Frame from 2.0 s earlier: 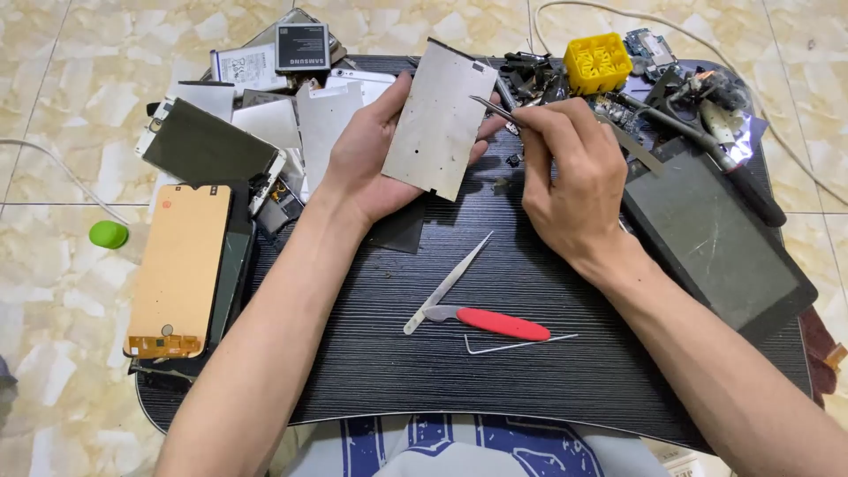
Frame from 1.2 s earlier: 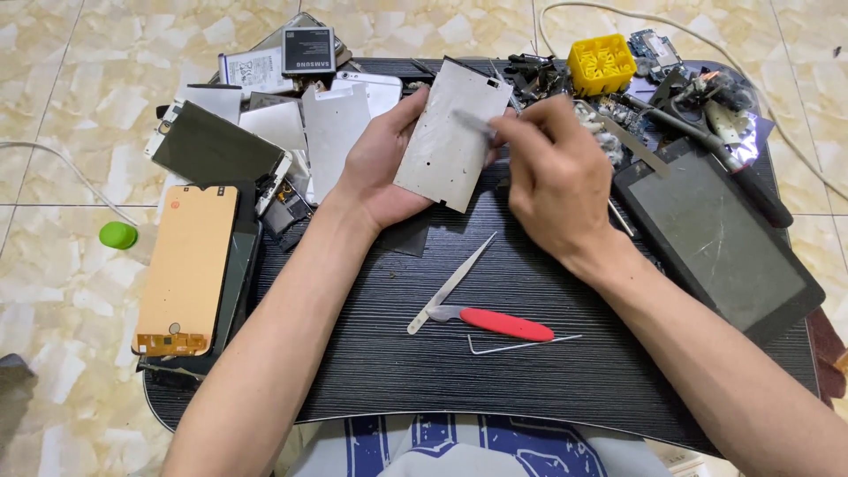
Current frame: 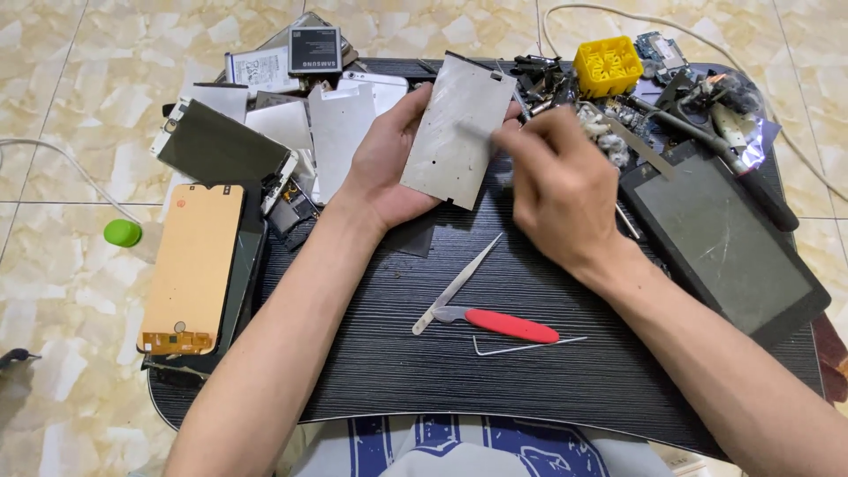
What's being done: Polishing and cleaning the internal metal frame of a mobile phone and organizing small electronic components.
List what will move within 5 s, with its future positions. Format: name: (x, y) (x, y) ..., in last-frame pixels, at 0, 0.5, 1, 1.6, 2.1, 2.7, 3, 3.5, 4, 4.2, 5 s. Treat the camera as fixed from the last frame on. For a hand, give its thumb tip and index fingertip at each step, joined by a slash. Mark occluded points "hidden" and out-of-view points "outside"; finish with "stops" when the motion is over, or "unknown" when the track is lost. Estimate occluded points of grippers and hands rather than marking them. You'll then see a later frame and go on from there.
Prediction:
dark metal tweezers: (485, 134) (482, 143) (496, 116) (483, 134) (488, 133) (518, 108) (512, 112) (498, 116) (517, 108) (512, 110) (526, 107)
left hand: (432, 87)/(497, 85) (423, 84)/(491, 76) (426, 83)/(492, 78) (431, 87)/(497, 81) (426, 91)/(494, 85) (419, 78)/(476, 66) stops
right hand: (517, 144)/(499, 130) (519, 155)/(498, 138) (529, 133)/(509, 114) (519, 147)/(501, 129) (520, 145)/(499, 126) (542, 131)/(530, 106) (533, 129)/(519, 110) (526, 140)/(509, 113) (539, 134)/(531, 112) (538, 134)/(530, 111) (544, 132)/(537, 107)

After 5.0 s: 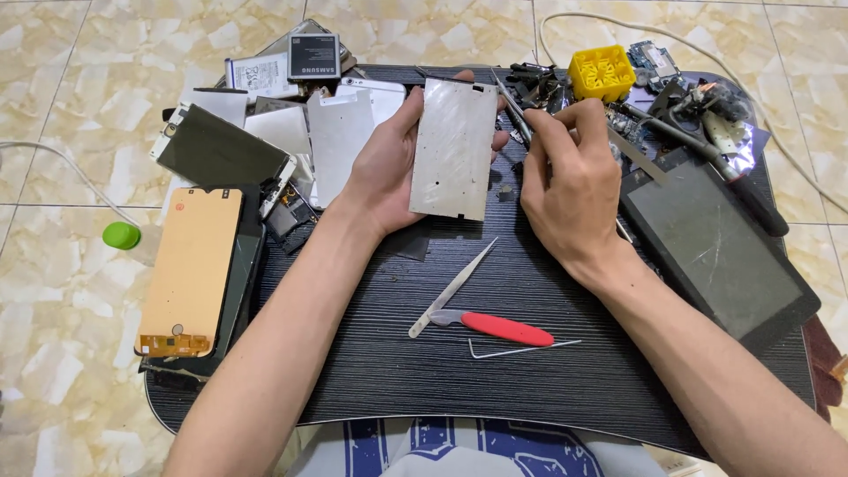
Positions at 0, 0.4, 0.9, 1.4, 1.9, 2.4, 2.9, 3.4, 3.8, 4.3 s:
dark metal tweezers: (519, 111) (515, 111) (508, 121) (484, 129) (496, 117) (497, 115) (483, 127) (470, 136) (465, 139) (473, 136)
left hand: (417, 86)/(470, 70) (418, 87)/(469, 72) (417, 88)/(468, 73) (417, 88)/(468, 72) (424, 96)/(475, 92) (426, 95)/(480, 86) (427, 97)/(476, 96) (428, 96)/(476, 87) (436, 97)/(487, 90) (431, 95)/(481, 81)
right hand: (537, 136)/(530, 112) (532, 138)/(525, 115) (524, 146)/(516, 118) (509, 157)/(497, 132) (513, 141)/(502, 119) (517, 141)/(504, 117) (506, 151)/(491, 126) (493, 155)/(482, 132) (492, 159)/(478, 136) (502, 156)/(482, 130)

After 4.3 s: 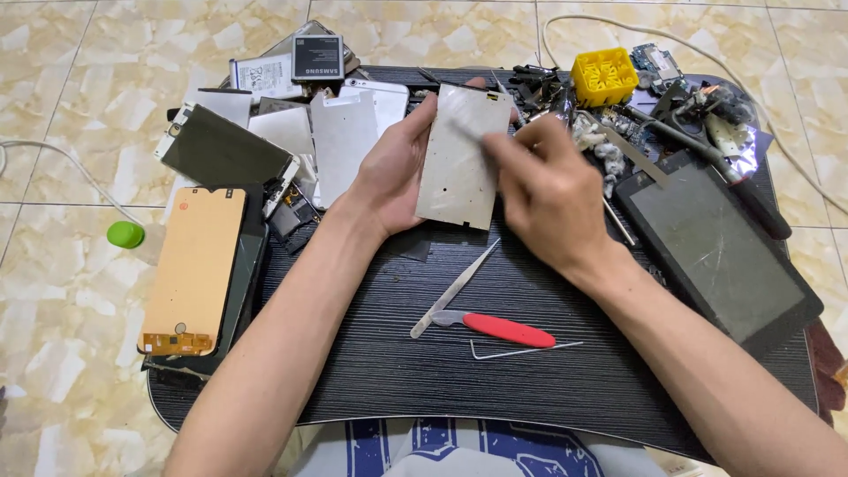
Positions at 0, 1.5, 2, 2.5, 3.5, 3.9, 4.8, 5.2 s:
dark metal tweezers: (474, 136) (475, 130) (475, 130) (472, 133) (480, 130) (476, 132) (467, 148) (464, 150)
right hand: (503, 157)/(484, 131) (507, 148)/(485, 125) (504, 148)/(483, 125) (503, 154)/(483, 129) (508, 146)/(487, 123) (504, 146)/(482, 127) (500, 162)/(477, 145) (500, 167)/(474, 149)

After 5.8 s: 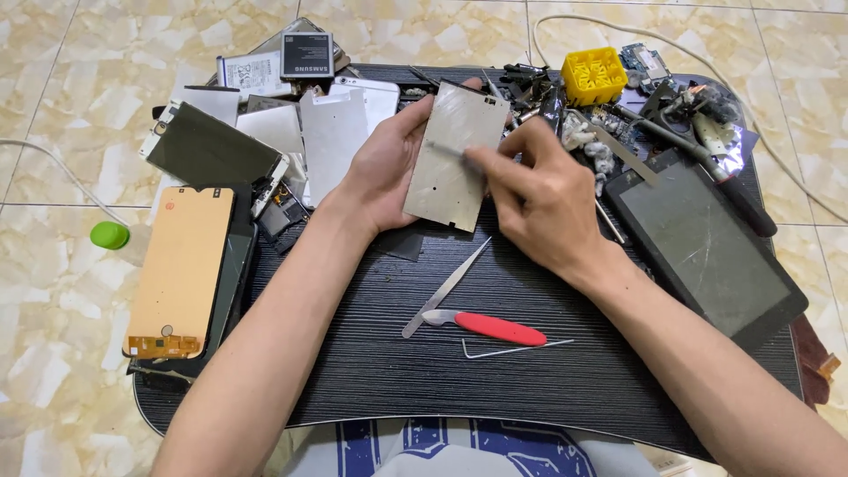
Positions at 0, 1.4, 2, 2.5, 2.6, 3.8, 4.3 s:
thin silver metal phone plate: (456, 156) (457, 155) (457, 155) (456, 155) (457, 155) (443, 132) (448, 140)
dark metal tweezers: (457, 152) (458, 150) (469, 143) (460, 159) (455, 167) (478, 149) (474, 146)
left hand: (432, 100)/(478, 82) (431, 101)/(478, 91) (430, 101)/(478, 90) (430, 99)/(475, 88) (429, 100)/(477, 97) (400, 78)/(478, 77) (408, 85)/(483, 94)
right hand: (494, 169)/(466, 152) (495, 168)/(469, 147) (498, 159)/(480, 141) (491, 172)/(470, 158) (492, 173)/(470, 159) (493, 161)/(493, 142) (492, 148)/(492, 146)

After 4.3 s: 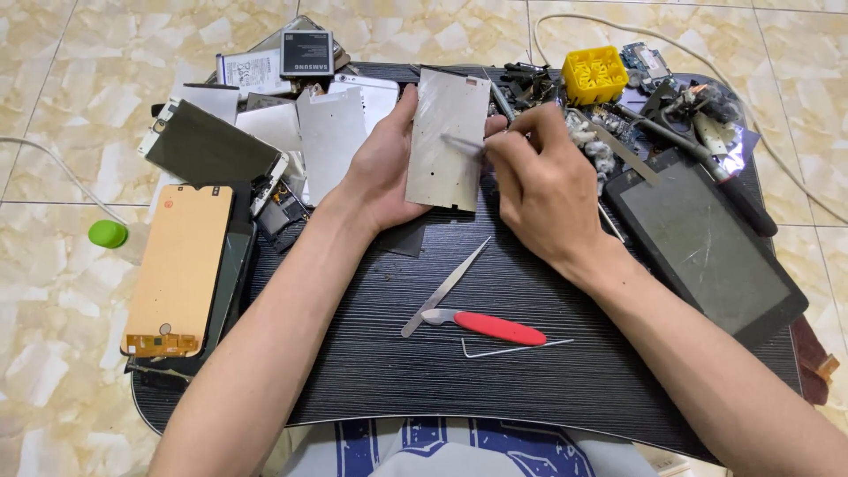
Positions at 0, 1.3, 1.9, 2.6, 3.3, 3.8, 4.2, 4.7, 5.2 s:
thin silver metal phone plate: (448, 139) (333, 89) (434, 122) (436, 125) stops
dark metal tweezers: (474, 144) (477, 143) (468, 137) (452, 158) (459, 148) (457, 149) (457, 140) (452, 149) (446, 158)
black rectangular sheet: (400, 238) (311, 194) (312, 168) stops
left hand: (408, 83)/(483, 93) (292, 27)/(362, 40) (386, 65)/(468, 74) (392, 67)/(480, 87) (392, 67)/(478, 85) (395, 68)/(480, 92) (396, 68)/(480, 87) (396, 69)/(483, 97) (397, 70)/(483, 98)
right hand: (492, 146)/(492, 145) (493, 155)/(493, 144) (499, 149)/(478, 133) (488, 167)/(460, 154) (501, 165)/(468, 145) (491, 160)/(462, 143) (494, 156)/(464, 133) (489, 160)/(459, 143) (479, 172)/(453, 156)

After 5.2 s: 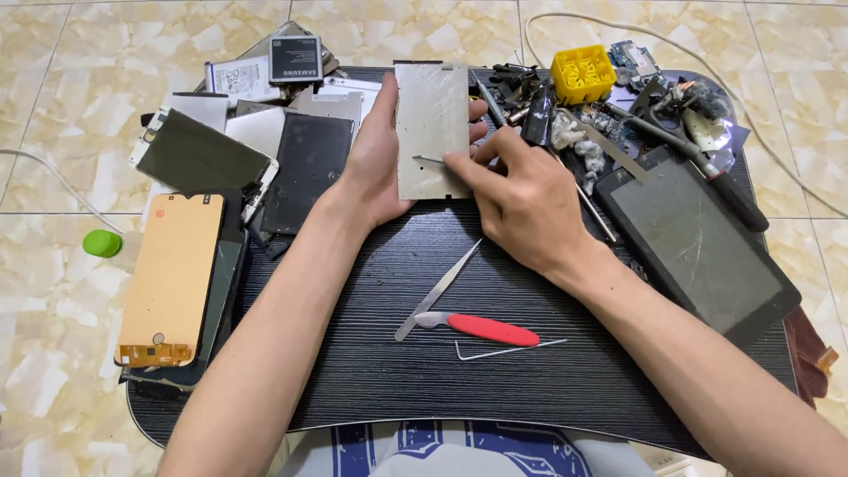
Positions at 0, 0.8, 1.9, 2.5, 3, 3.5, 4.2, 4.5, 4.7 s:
dark metal tweezers: (440, 160) (458, 142) (448, 150) (461, 135) (460, 135) (453, 150) (460, 145) (465, 146) (453, 153)
left hand: (389, 73)/(476, 99) (403, 78)/(484, 107) (399, 75)/(484, 108) (405, 76)/(489, 113) (403, 75)/(486, 109) (404, 77)/(487, 110) (400, 76)/(486, 105) (395, 80)/(480, 94) (394, 80)/(476, 91)
right hand: (473, 173)/(446, 158) (493, 154)/(466, 134) (471, 158)/(453, 145) (492, 150)/(468, 127) (495, 152)/(468, 131) (481, 161)/(462, 146) (495, 161)/(470, 136) (495, 158)/(473, 139) (487, 170)/(463, 150)

